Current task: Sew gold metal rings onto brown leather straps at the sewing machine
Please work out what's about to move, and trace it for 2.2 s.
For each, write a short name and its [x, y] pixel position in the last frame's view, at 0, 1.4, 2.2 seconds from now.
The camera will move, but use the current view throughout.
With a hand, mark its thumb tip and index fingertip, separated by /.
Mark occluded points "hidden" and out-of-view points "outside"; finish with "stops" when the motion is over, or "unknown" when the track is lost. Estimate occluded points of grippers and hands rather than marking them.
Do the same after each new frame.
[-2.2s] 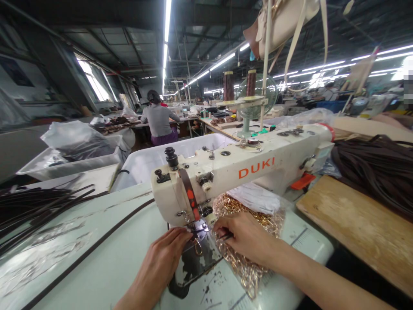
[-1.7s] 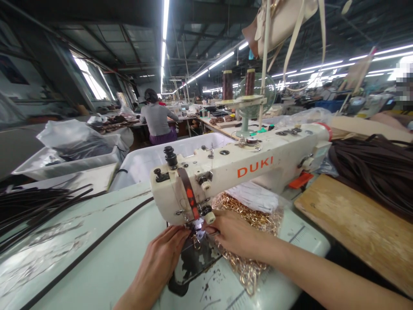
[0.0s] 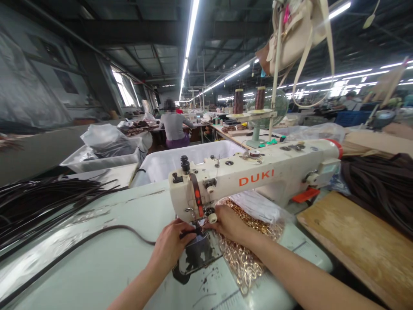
brown leather strap: [110, 228] [200, 266] [210, 300]
left hand: [193, 233]/[195, 231] [196, 258]/[195, 246] outside/[202, 248]
right hand: [204, 226]/[211, 224] [202, 229]/[205, 220] outside

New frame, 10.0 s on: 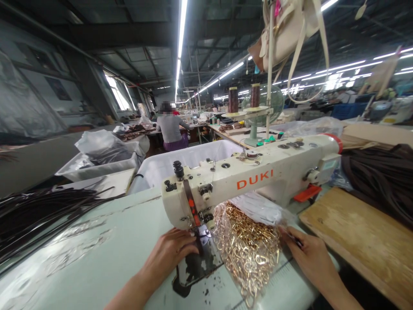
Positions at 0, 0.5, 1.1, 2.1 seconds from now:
brown leather strap: [198, 244] [196, 235] [195, 235] hidden
left hand: [197, 247]/[200, 245] [193, 234]/[195, 226] [185, 247]/[194, 236] unknown
right hand: [281, 234]/[279, 239] [281, 236]/[279, 241] [281, 235]/[276, 235] [282, 236]/[273, 228]

